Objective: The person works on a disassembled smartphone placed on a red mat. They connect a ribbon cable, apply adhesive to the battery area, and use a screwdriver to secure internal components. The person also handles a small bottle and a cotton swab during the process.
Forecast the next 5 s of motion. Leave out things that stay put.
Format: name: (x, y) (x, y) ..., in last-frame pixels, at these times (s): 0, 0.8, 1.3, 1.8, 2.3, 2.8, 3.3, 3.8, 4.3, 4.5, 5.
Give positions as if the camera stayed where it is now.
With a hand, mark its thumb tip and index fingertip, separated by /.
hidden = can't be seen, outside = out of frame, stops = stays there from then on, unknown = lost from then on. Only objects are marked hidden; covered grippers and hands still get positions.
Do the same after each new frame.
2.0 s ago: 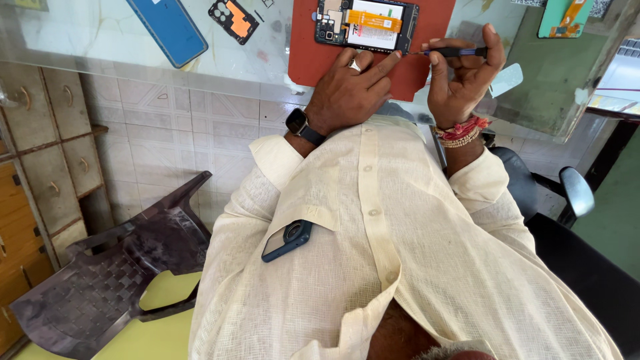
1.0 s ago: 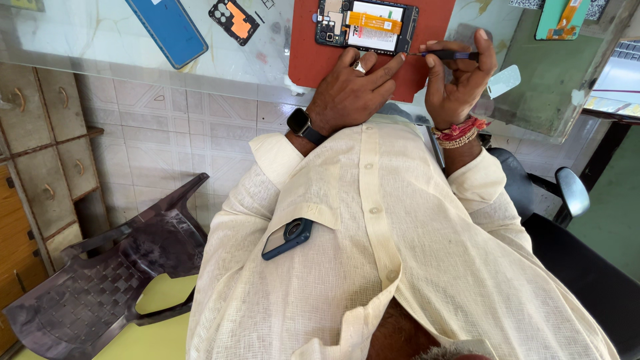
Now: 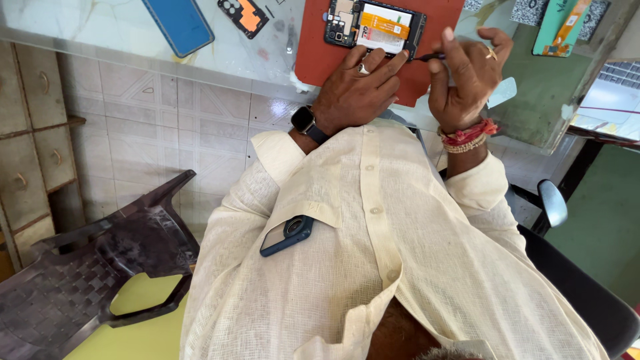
dark precision screwdriver: (436, 56) (437, 58) (433, 58) (433, 57) (370, 3) outside outside outside outside outside (457, 7)
left hand: (393, 91)/(388, 83) (396, 94)/(389, 80) (398, 101)/(391, 80) (395, 106)/(382, 86) (292, 50)/(284, 39) (272, 33)/outside (266, 19)/outside (268, 20)/outside (277, 18)/outside (293, 22)/outside (384, 73)/(379, 64)
right hand: (425, 57)/(439, 35) (422, 58)/(444, 26) (425, 55)/(442, 28) (430, 56)/(443, 31) (358, 15)/outside outside outside outside outside outside (445, 15)/outside

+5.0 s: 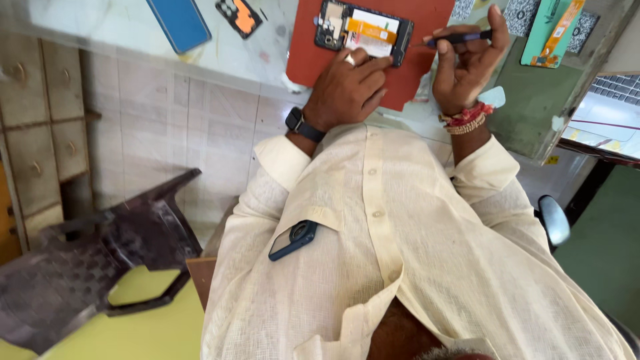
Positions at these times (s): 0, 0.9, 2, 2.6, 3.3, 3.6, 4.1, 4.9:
dark precision screwdriver: (457, 38) (457, 48) (450, 50) (435, 44) (443, 47) (445, 48) (441, 50) (439, 56)
left hand: (384, 94)/(380, 86) (392, 92)/(387, 86) (394, 93)/(386, 88) (393, 94)/(385, 88) (385, 96)/(378, 93) (360, 94)/(355, 85) (379, 106)/(374, 97) (391, 110)/(390, 89)
right hand: (446, 44)/(497, 15) (445, 47)/(495, 21) (439, 51)/(483, 27) (436, 43)/(451, 12) (427, 41)/(451, 10) (431, 44)/(455, 14) (435, 48)/(451, 15) (431, 48)/(439, 26)

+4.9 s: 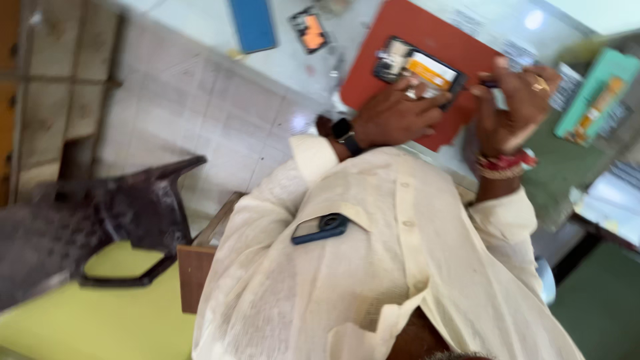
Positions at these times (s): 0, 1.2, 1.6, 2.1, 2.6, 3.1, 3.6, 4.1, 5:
dark precision screwdriver: (489, 83) (465, 44) (382, 21) (382, 18) (448, 25) (529, 62) (526, 62) (526, 63) (521, 67)
left hand: (428, 129)/(432, 108) (390, 104)/(374, 103) (392, 116)/(372, 114) (395, 116)/(376, 113) (392, 118)/(376, 113) (432, 127)/(431, 112) (432, 123)/(427, 108) stops
right hand: (481, 75)/(496, 55) (446, 52)/(491, 16) (376, 25)/outside (374, 21)/outside (435, 28)/outside (521, 54)/(580, 45) (516, 55)/(575, 44) (513, 58)/(574, 47) (509, 61)/(568, 51)

